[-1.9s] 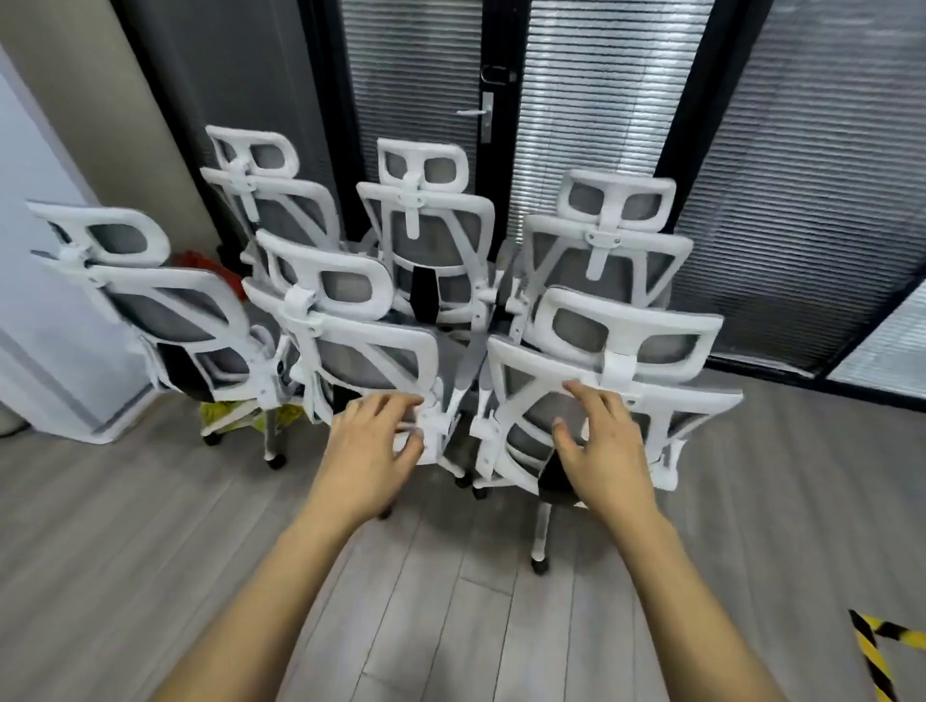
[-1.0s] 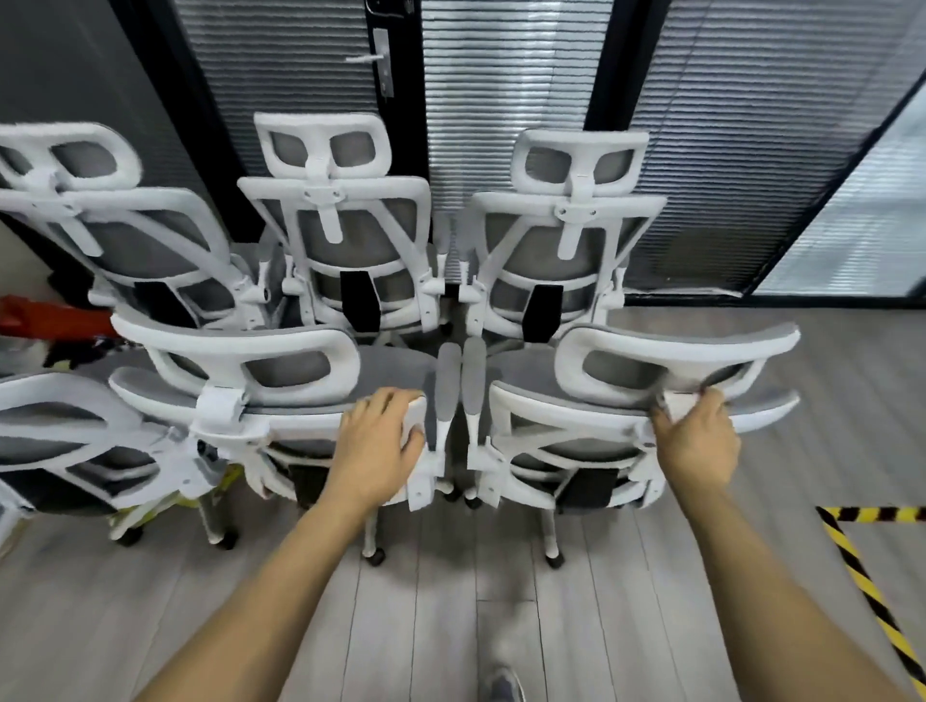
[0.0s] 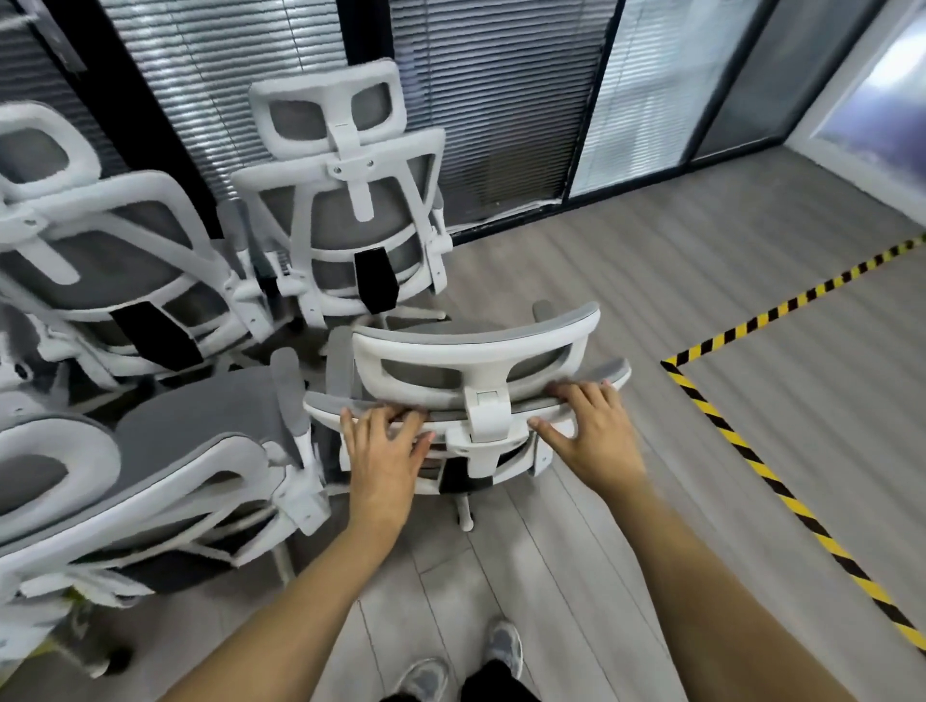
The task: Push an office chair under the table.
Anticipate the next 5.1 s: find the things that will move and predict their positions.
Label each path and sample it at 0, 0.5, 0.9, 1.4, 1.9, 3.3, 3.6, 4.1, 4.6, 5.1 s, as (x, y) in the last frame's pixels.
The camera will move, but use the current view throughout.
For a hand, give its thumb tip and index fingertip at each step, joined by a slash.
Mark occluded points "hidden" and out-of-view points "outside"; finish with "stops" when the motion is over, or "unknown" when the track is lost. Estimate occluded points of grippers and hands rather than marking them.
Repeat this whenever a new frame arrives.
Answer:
white mesh office chair: (470, 420) (604, 514) (917, 688) outside outside hidden hidden hidden hidden hidden
left hand: (428, 438)/(417, 422) (551, 483)/(544, 468) (826, 611)/(831, 587) outside outside unknown
right hand: (538, 423)/(557, 399) (670, 562)/(712, 560) outside outside outside unknown

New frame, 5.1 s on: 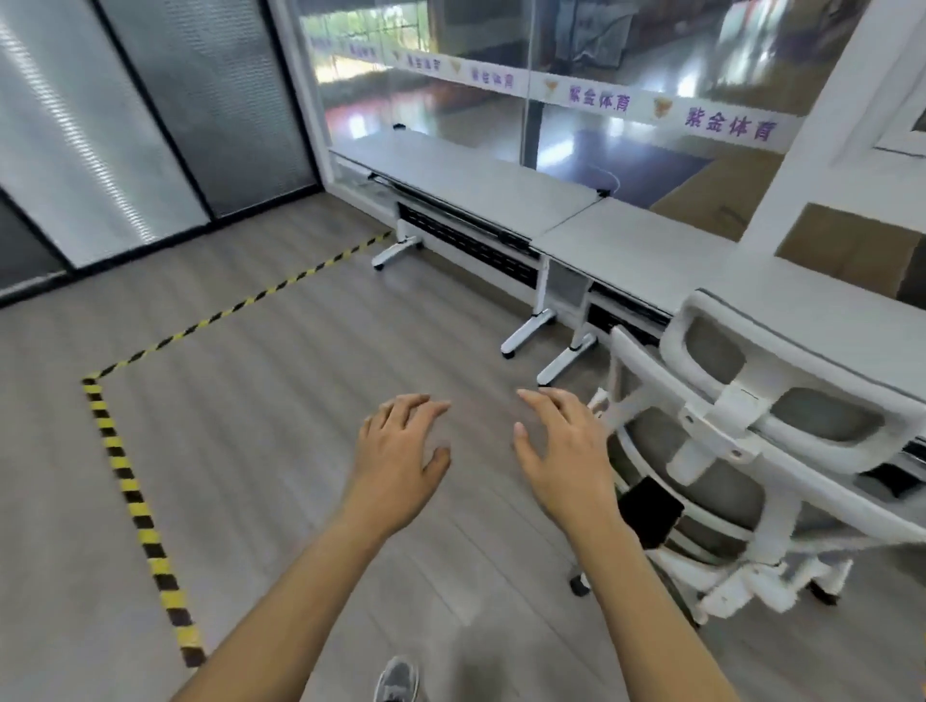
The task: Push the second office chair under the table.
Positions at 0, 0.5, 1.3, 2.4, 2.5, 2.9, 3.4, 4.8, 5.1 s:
left hand: (444, 443)/(443, 407) outside outside outside outside outside outside outside outside
right hand: (520, 426)/(524, 394) (26, 513)/(22, 474) outside outside outside outside outside outside outside

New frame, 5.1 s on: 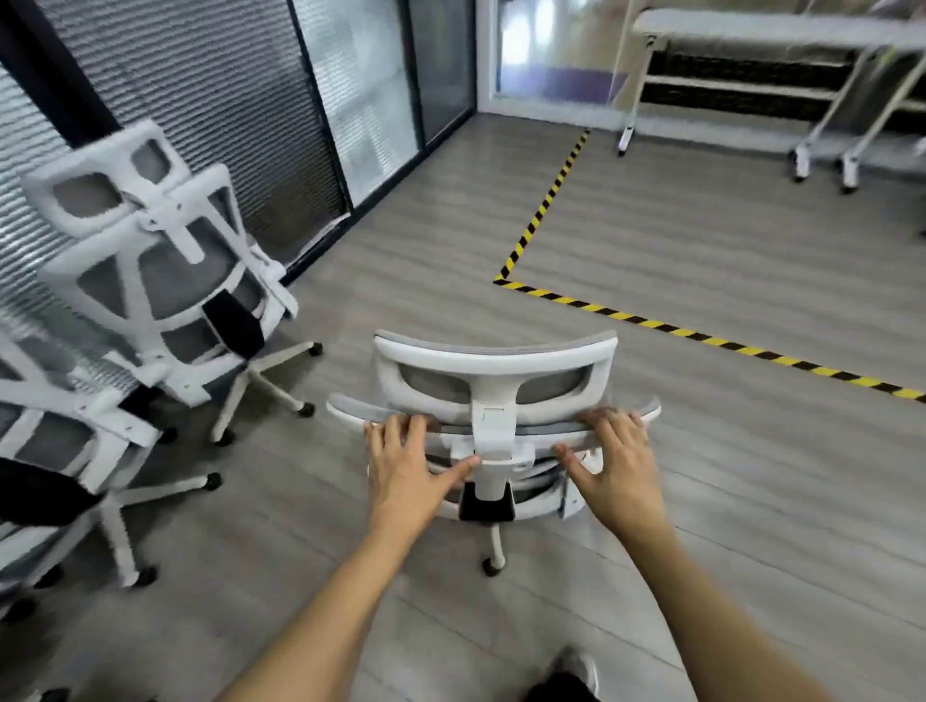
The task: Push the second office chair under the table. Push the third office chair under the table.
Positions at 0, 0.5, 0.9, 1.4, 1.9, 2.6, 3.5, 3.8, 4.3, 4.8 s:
white mesh office chair: (492, 441) (673, 353) (778, 293) (866, 227) (904, 162) outside outside outside outside hidden
left hand: (489, 450)/(441, 425) (728, 307)/(690, 285) (840, 213)/(809, 196) outside/(913, 124) outside outside outside outside outside outside
right hand: (570, 441)/(590, 418) (802, 321)/(814, 315) (907, 234)/outside outside outside outside outside outside outside outside

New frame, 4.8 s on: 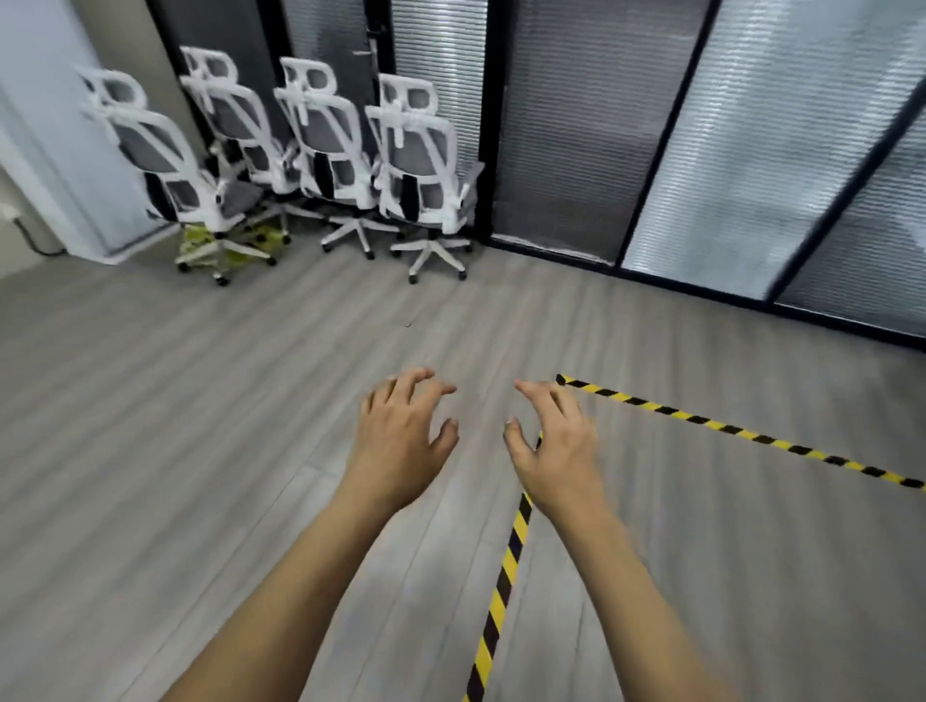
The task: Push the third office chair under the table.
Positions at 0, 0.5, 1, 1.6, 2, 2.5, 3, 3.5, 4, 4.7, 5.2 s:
white mesh office chair: (166, 166) (166, 166) (166, 166) (166, 166) (166, 166) (166, 166) (160, 166) (158, 172) (175, 187) (259, 225) (351, 256)
left hand: (442, 415)/(439, 385) (254, 280)/(251, 266) (102, 198)/(95, 188) (57, 126)/(54, 119) (33, 99)/(32, 95) (55, 88)/(60, 84) (84, 102)/(90, 105) (84, 110)/(91, 115) (117, 126)/(131, 133) (216, 167)/(238, 168) (328, 200)/(348, 199)
right hand: (501, 411)/(504, 380) (290, 276)/(291, 257) (136, 190)/(131, 171) (90, 123)/(88, 110) (67, 94)/(67, 87) (90, 86)/(94, 80) (113, 108)/(127, 110) (93, 115)/(109, 120) (108, 135)/(117, 140) (202, 184)/(207, 194) (309, 223)/(313, 232)

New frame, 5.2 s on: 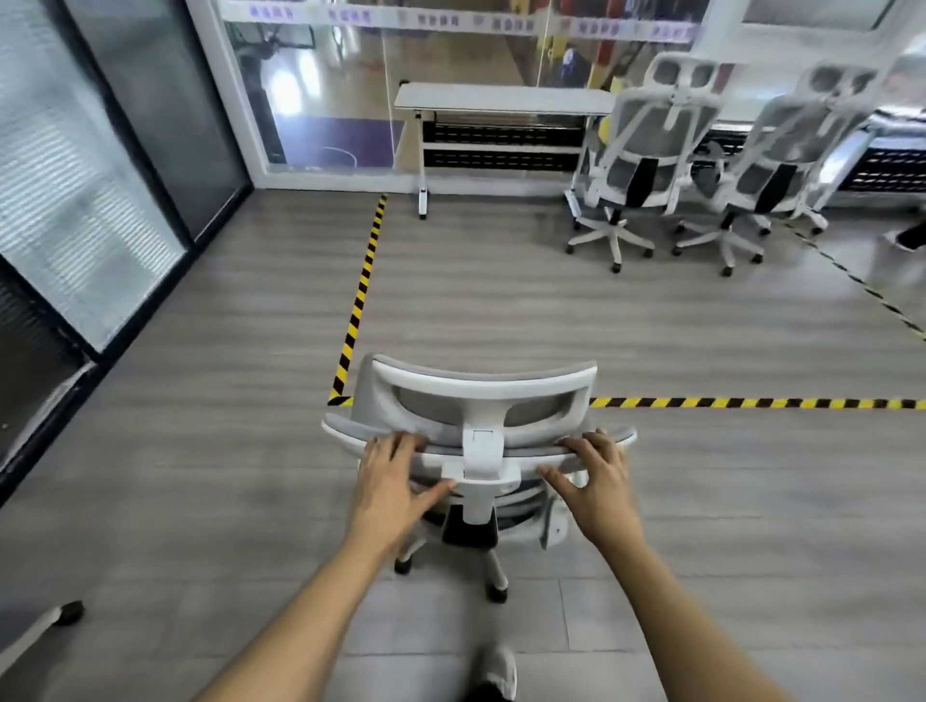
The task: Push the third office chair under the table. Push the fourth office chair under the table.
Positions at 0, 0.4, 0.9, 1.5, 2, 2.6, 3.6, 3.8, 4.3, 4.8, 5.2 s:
white mesh office chair: (477, 460) (487, 311) (491, 214) (499, 151) (502, 128) (506, 119) (487, 146) stops
left hand: (455, 467)/(428, 437) (480, 269)/(462, 259) (485, 169)/(472, 164) (498, 107)/(488, 103) (502, 90)/(491, 87) (509, 84)/(501, 80) (468, 103)/(458, 102) (464, 133)/(448, 133) (371, 237)/(352, 240) (100, 413)/(57, 444) outside
right hand: (542, 458)/(558, 438) (534, 268)/(545, 262) (524, 171)/(533, 171) (528, 112)/(534, 112) (530, 90)/(533, 90) (536, 85)/(534, 81) (458, 101)/(448, 96) (449, 126)/(434, 125) (339, 222)/(317, 224) (63, 376)/(13, 382) outside

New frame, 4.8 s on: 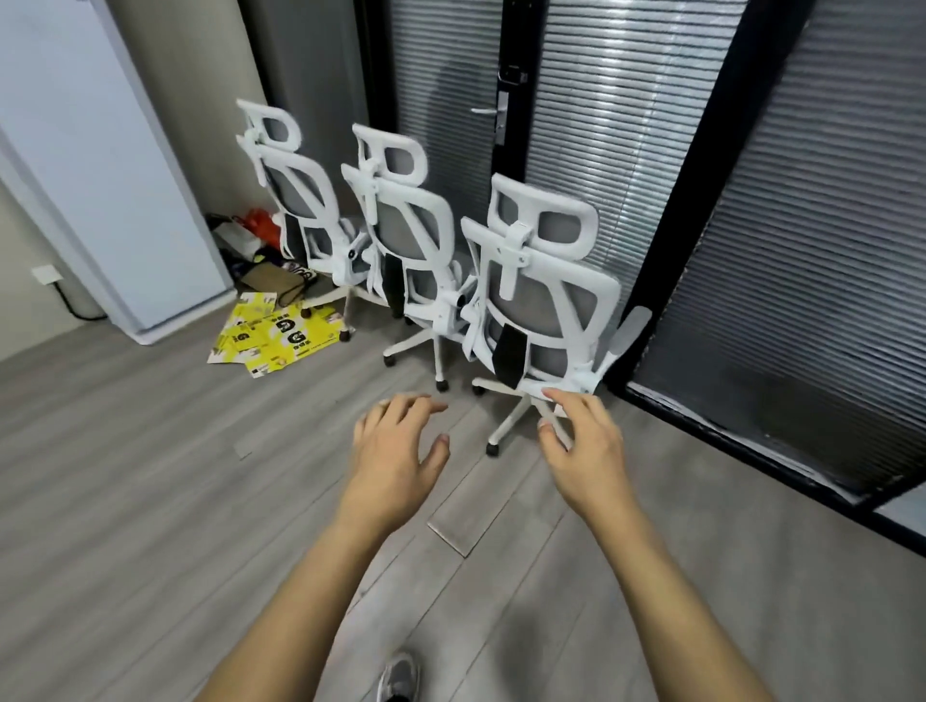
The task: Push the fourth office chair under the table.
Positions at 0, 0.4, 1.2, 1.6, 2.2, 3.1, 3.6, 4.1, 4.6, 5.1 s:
white mesh office chair: (535, 304) (535, 304) (535, 313) (525, 336) (538, 449) outside hidden hidden hidden hidden
left hand: (442, 423)/(442, 400) (450, 274)/(456, 261) (483, 237)/(486, 231) (469, 245)/(476, 239) (492, 324)/(506, 320) outside unknown
right hand: (539, 413)/(539, 382) (523, 287)/(528, 270) (532, 252)/(553, 256) (489, 267)/(511, 281) (471, 370)/(477, 401) outside unknown

